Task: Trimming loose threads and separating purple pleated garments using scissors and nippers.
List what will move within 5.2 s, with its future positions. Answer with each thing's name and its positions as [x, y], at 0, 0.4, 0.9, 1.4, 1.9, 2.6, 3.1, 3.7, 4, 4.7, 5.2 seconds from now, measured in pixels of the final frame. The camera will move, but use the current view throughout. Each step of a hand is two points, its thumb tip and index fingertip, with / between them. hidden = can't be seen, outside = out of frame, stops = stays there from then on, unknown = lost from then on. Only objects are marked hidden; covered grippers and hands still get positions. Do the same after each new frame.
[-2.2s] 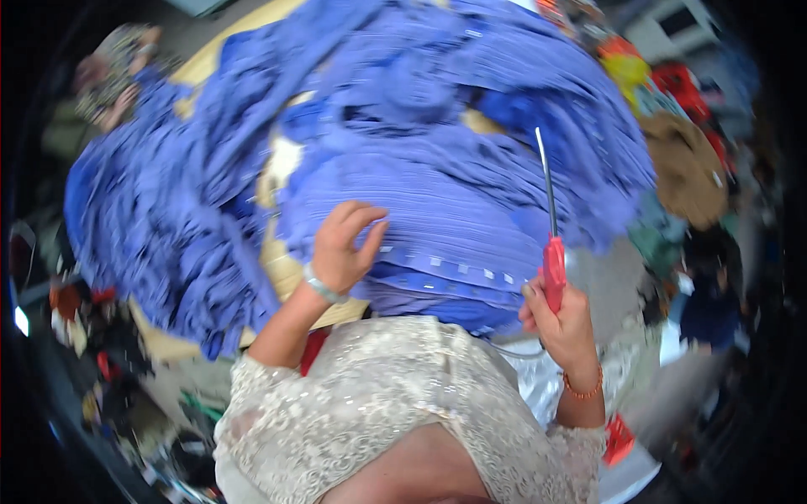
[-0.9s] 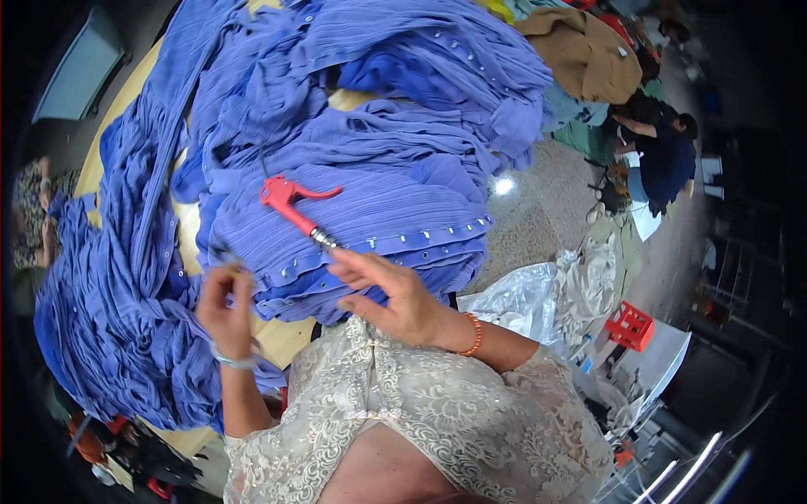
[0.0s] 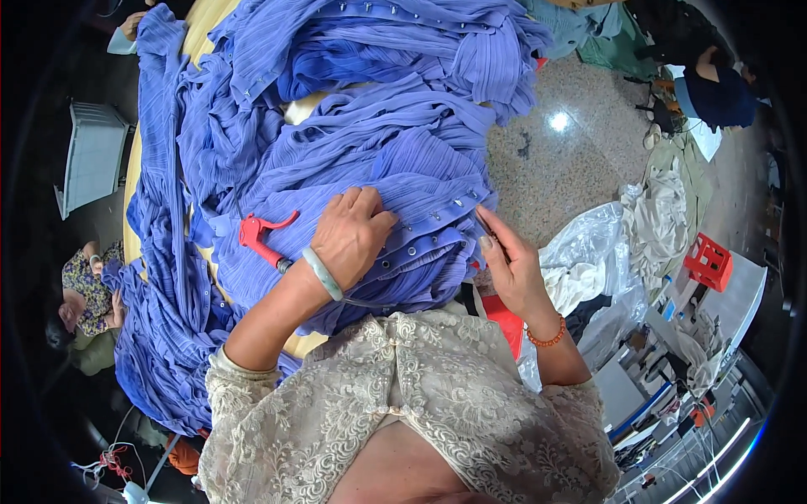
red air blow gun: [256, 237] [256, 237] [256, 237] [256, 237] [256, 237] [256, 237] [256, 237] [237, 251] [209, 325] [240, 318] [237, 310]
black thread nippers: [484, 227] [448, 249] [413, 242] [504, 191] [512, 180] [528, 206] [533, 178] [448, 209] [403, 237] [339, 297] [351, 279]
purple pleated garment: [385, 208] [376, 205] [374, 206] [371, 218] [381, 204] [384, 198] [358, 213] [324, 233] [284, 246] [257, 286] [266, 269]
left hand: [382, 233]/[391, 216] [380, 240]/[386, 236] [382, 248]/[388, 243] [270, 201]/[257, 186] [382, 258]/[380, 225] unknown
right hand: [482, 238]/[483, 208] [448, 263]/[446, 223] [421, 259]/[416, 223] [481, 190]/[492, 208] [483, 180]/[484, 192] [492, 198]/[498, 196] [514, 176]/[500, 188] [430, 202]/[422, 195] [398, 233]/[380, 225] [344, 297]/[316, 288] [360, 279]/[324, 267]

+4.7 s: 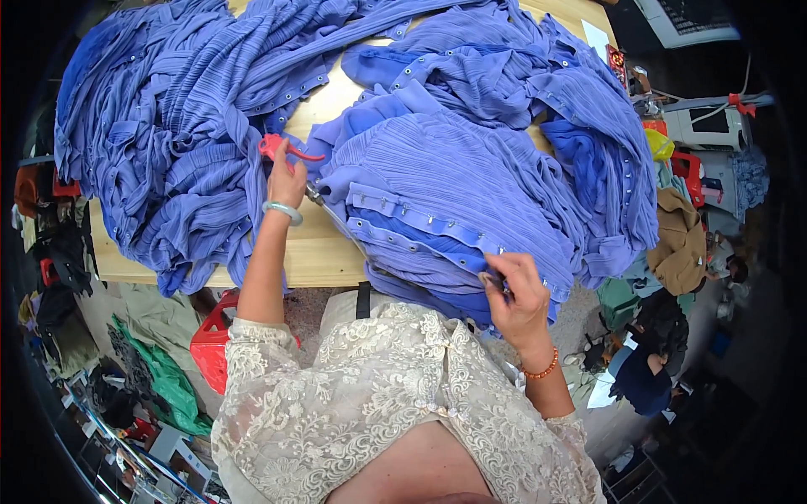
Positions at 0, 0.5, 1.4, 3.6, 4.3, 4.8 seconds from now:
red air blow gun: [276, 149] [275, 139] [304, 164] stops
black thread nippers: [497, 281] [501, 276] [508, 292] [580, 212] hidden hidden
purple pleated garment: [441, 189] [450, 188] [464, 193] [582, 32] [700, 218] [722, 157]
left hand: [298, 163]/[283, 140] [302, 152]/[285, 129] [373, 228]/[392, 208] unknown
right hand: [485, 281]/[488, 257] [491, 279]/[498, 249] [506, 287]/[508, 274] [540, 303]/[583, 126] [742, 320]/[759, 319] [753, 255]/[769, 241]

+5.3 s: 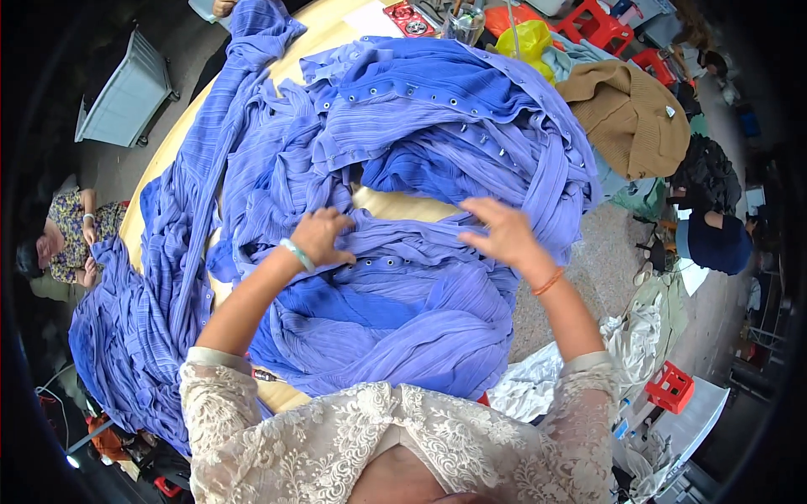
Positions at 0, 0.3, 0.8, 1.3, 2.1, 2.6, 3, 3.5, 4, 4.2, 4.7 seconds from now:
black thread nippers: hidden hidden [522, 240] [507, 290] [452, 226] [537, 320] [535, 388] [506, 372] [502, 377] [501, 385] [454, 374]
purple pleated garment: [397, 296] [395, 276] [385, 280] [379, 333] [363, 331] [359, 333] [356, 350] [373, 326] [387, 324] stops
left hand: [349, 254]/[351, 222] [344, 239]/[343, 236] [306, 279]/[310, 258] [336, 433]/[333, 404] [294, 349]/[281, 332] [281, 371]/[278, 368] [248, 365]/[241, 371] [268, 355]/[266, 353] [263, 352]/[260, 352] stops
right hand: [463, 236]/[467, 202] [461, 232]/[462, 227] [504, 248]/[511, 252] [485, 290]/[486, 276] [439, 259]/[437, 225] [515, 329]/[517, 317] [526, 378]/[522, 374] [508, 373]/[499, 362] [503, 377]/[499, 369] [490, 381]/[490, 376] [464, 372]/[453, 365]

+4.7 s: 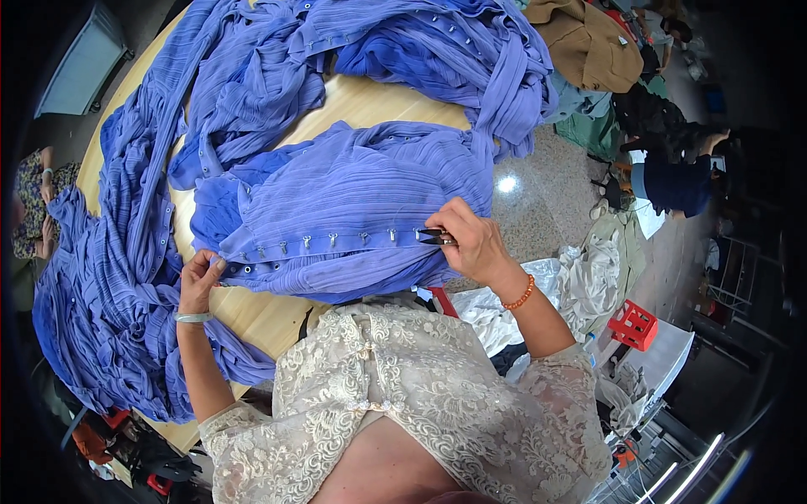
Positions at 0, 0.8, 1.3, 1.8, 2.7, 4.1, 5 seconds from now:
black thread nippers: [436, 237] [402, 228] [486, 193] [405, 227] [417, 218] outside [416, 188]
purple pleated garment: [353, 202] [342, 201] [350, 200] [345, 199] [309, 217] [100, 107] [121, 185]
purple pleated garment: hidden hidden hidden hidden hidden [248, 276] [304, 230]
left hand: [221, 261]/[218, 262] [222, 262]/[218, 266] [220, 263]/[216, 266] [220, 262]/[216, 265] [202, 269]/[201, 264] unknown
right hand: [446, 236]/[435, 224] [417, 223]/[401, 213] [458, 196]/[455, 192] [418, 225]/[404, 215] [378, 245]/[370, 191] outside [409, 206]/[394, 173]

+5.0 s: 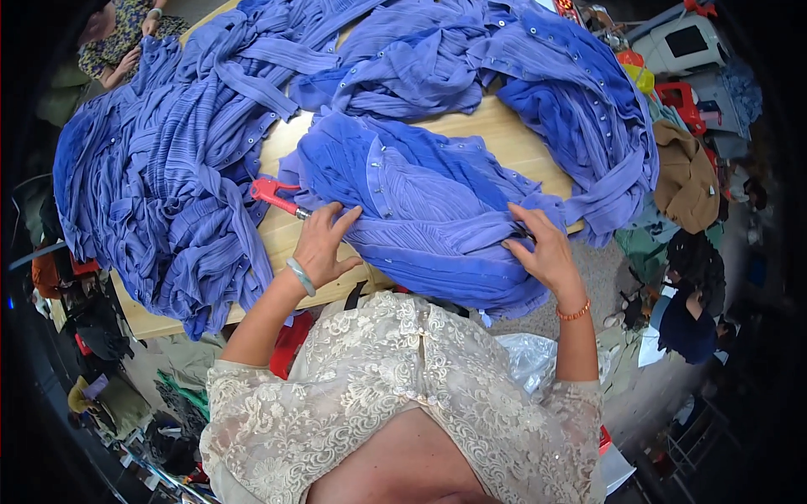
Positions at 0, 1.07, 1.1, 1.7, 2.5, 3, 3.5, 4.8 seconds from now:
black thread nippers: [525, 232] [551, 276] [543, 276] [560, 292] [581, 255] [541, 252] [524, 251] [449, 224]
purple pleated garment: [429, 214] [450, 188] [451, 185] [449, 201] [437, 196] [433, 193] [435, 191] [413, 182]
left hand: [356, 262]/[356, 209] [322, 158]/[347, 142] [321, 166]/[346, 148] [296, 174]/[295, 174] [311, 224]/[306, 220] [419, 225]/[398, 216] [408, 220]/[404, 220] [370, 227]/[348, 228]
right hand: [510, 243]/[515, 210] [556, 272]/[552, 252] [553, 275]/[549, 255] [568, 288]/[571, 273] [570, 252]/[577, 241] [531, 250]/[536, 230] [515, 256]/[521, 231] [450, 234]/[451, 211]

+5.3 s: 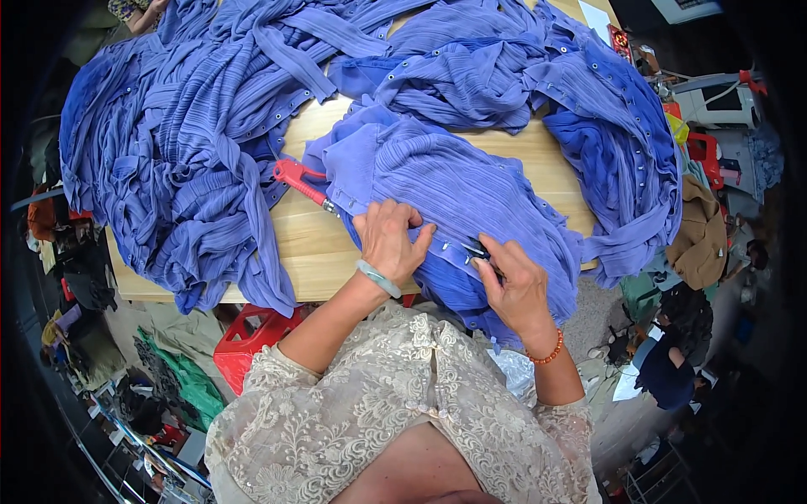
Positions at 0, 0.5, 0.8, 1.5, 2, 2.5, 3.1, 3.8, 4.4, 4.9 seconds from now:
black thread nippers: [477, 252] [449, 244] [431, 240] [473, 240] [475, 245] [443, 240] [420, 223] [408, 228] [381, 226] [453, 208]
purple pleated garment: [448, 195] [452, 193] [451, 194] [438, 194] [441, 196] [435, 193] [431, 184] [430, 185] [428, 185] [417, 188]
left hand: [429, 226]/[415, 226] [409, 229]/[407, 230] [417, 238]/[412, 239] [301, 259]/[293, 267] [367, 213]/[369, 193] [357, 225]/[355, 218] [357, 230]/[348, 222] [366, 231]/[364, 224] [368, 239]/[364, 231] [328, 224]/[317, 194]
right hand: [479, 262]/[484, 239] [452, 256]/[454, 230] [435, 252]/[435, 230] [471, 252]/[477, 228] [475, 256]/[479, 232] [446, 252]/[447, 226] [424, 236]/[423, 211] [415, 238]/[411, 211] [390, 239]/[384, 214] [454, 218]/[455, 192]

